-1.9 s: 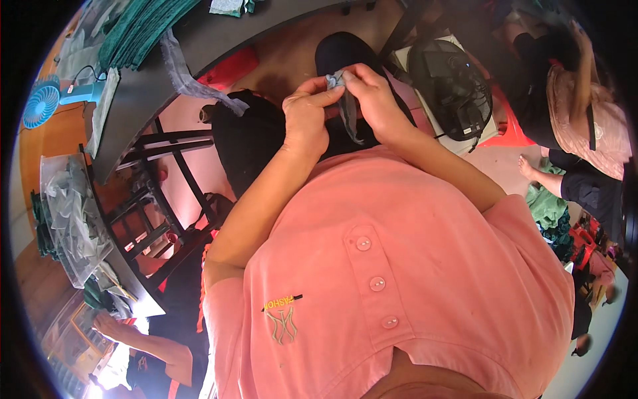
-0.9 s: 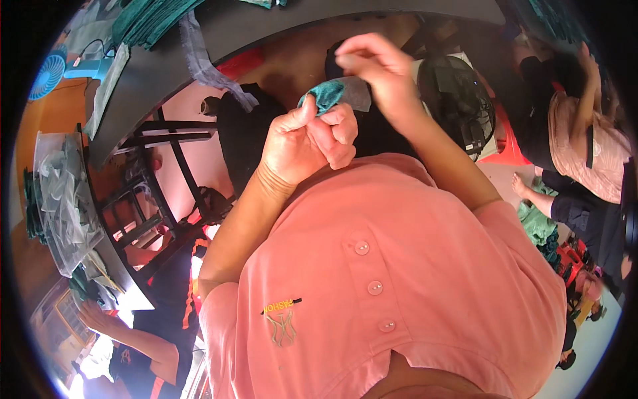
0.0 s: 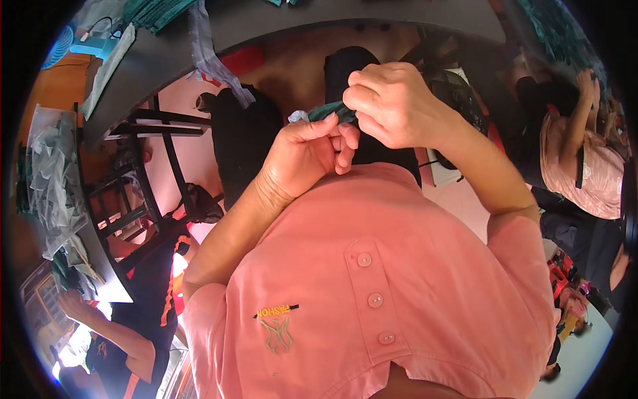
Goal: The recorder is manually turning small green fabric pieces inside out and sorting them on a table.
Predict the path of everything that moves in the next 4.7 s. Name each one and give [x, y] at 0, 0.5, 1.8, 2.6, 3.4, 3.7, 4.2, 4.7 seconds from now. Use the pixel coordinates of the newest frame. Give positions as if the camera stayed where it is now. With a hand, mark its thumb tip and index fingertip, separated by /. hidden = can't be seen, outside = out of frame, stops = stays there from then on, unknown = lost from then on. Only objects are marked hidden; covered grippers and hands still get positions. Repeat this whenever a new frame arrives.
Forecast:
green velvet fabric sleeve with grey reverse: [329, 113] [344, 116] [342, 121] [376, 122] [363, 119] [356, 107] [347, 101] [342, 93]
left hand: [329, 114]/[348, 132] [330, 110]/[347, 129] [340, 117]/[347, 137] [370, 112]/[369, 118] [350, 114]/[347, 109] [342, 95]/[350, 80] [340, 91]/[351, 69] [331, 107]/[337, 98]
right hand: [361, 106]/[366, 103] [382, 123]/[384, 115] [378, 113]/[384, 132] [377, 122]/[394, 118] [370, 136]/[381, 131] [364, 132]/[375, 124] [342, 151]/[355, 138] [350, 108]/[360, 106]

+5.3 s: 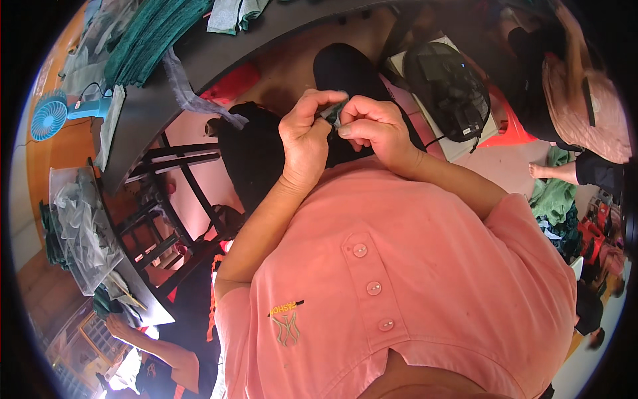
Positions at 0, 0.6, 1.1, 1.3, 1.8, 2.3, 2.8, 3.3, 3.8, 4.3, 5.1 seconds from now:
green velvet fabric sleeve with grey reverse: [334, 115] [337, 115] [340, 117] [336, 116] [336, 126] [333, 122] [274, 15] outside outside [275, 13] outside
left hand: [326, 122]/[335, 108] [329, 118]/[329, 103] [332, 124]/[344, 110] [327, 123]/[337, 112] [332, 127]/[343, 117] [326, 127]/[338, 113] [268, 26]/[270, 6] [247, 9]/outside [238, 1]/outside [237, 12]/[273, 21] [172, 5]/[262, 38]
right hand: [345, 130]/[350, 133] [348, 120]/[348, 118] [355, 120]/[357, 118] [351, 120]/[353, 113] [348, 127]/[351, 122] [347, 110]/[347, 107] [296, 34]/outside outside outside outside outside

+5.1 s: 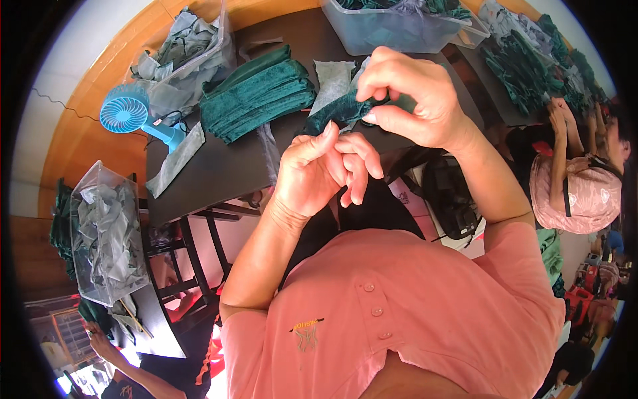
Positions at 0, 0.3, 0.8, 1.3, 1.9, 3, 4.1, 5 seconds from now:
green velvet fabric sleeve with grey reverse: [341, 111] [351, 125] [331, 134] [406, 131] [431, 101] [423, 105] stops
green velvet fabric sleeve with grey reverse: [362, 72] [362, 72] [362, 72] [362, 72] [362, 72] [358, 84] [342, 112] [354, 125]
left hand: [321, 113]/[369, 168] [308, 121]/[341, 153] [366, 149]/[369, 153] [337, 158]/[348, 105] [350, 101]/[355, 93] [346, 150]/[349, 138] [330, 120]/[335, 107] [347, 145]/[348, 134]
right hand: [375, 108]/[373, 92] [403, 130]/[409, 126] [351, 129]/[358, 135] [415, 107]/[429, 108] [442, 68]/[454, 69] [368, 54]/[373, 54] [351, 111]/[348, 119] [355, 132]/[354, 142]

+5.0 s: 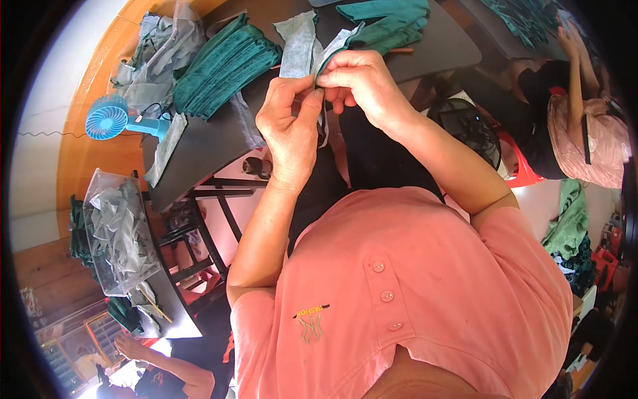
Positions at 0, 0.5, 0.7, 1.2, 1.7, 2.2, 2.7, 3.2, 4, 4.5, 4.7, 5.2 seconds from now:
green velvet fabric sleeve with grey reverse: [322, 72] [330, 75] [335, 77] [345, 87] [352, 93] [352, 89] [355, 90] [357, 90] [350, 97] [354, 104] stops
left hand: [317, 94]/[315, 82] [325, 88]/[323, 80] [330, 88]/[330, 83] [336, 88]/[337, 86] [354, 103]/[345, 90] [341, 100]/[346, 81] [345, 100]/[346, 95] [350, 110]/[351, 92] [340, 103]/[350, 87] [346, 110]/[353, 94] [352, 104]/[356, 90] [348, 119]/[346, 105]
right hand: [322, 79]/[325, 89] [334, 75]/[339, 87] [341, 74]/[344, 87] [352, 86]/[355, 95] [361, 87]/[363, 96] [359, 105]/[357, 109] [365, 97]/[366, 90] [365, 100]/[361, 94] [366, 100]/[365, 95] [366, 112]/[370, 110] [365, 125]/[366, 120] [365, 102]/[371, 98]

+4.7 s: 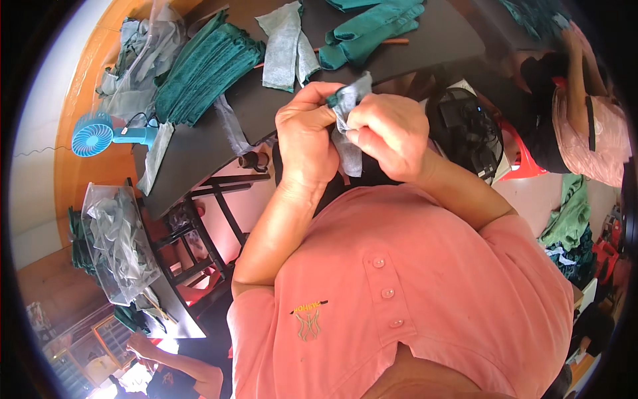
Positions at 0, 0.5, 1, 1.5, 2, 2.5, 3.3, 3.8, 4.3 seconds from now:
green velvet fabric sleeve with grey reverse: [345, 108] [345, 107] [344, 102] [349, 120] [332, 110] [325, 99] [385, 178] [301, 127] [333, 142]
left hand: [342, 105]/[345, 90] [338, 120]/[335, 107] [333, 115]/[344, 98] [339, 122]/[350, 102] [321, 114]/[328, 95] [322, 103]/[319, 95] [380, 188]/[414, 214] [250, 132]/[347, 189] [289, 139]/[346, 179]
right hand: [355, 129]/[356, 124] [356, 102]/[361, 100] [359, 104]/[362, 100] [367, 108]/[368, 105] [351, 99]/[350, 89] [339, 81]/[331, 75] [302, 154]/[306, 146] [341, 118]/[324, 102] [380, 136]/[388, 127]

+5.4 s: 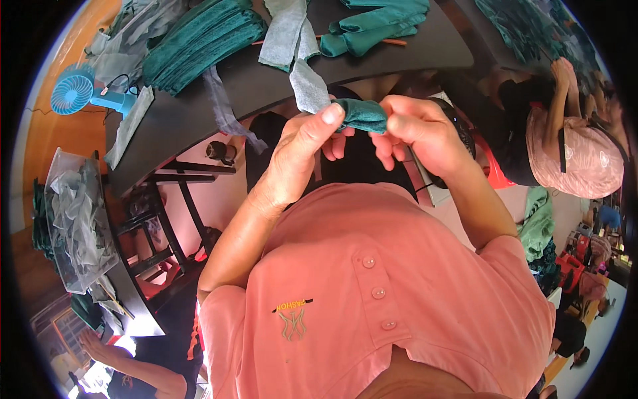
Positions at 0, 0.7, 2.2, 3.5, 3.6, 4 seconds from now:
green velvet fabric sleeve with grey reverse: [347, 113] [363, 146] [398, 119] [352, 87] [350, 91] [363, 88]
left hand: [329, 108]/[350, 131] [390, 188]/[388, 138] [384, 124]/[383, 122] [343, 79]/[350, 67] [341, 83]/[345, 72] [345, 102]/[360, 80]
right hand: [387, 117]/[389, 132] [420, 99]/[418, 107] [393, 175]/[417, 159] [365, 141]/[376, 130] [376, 119]/[386, 105] [371, 102]/[377, 98]

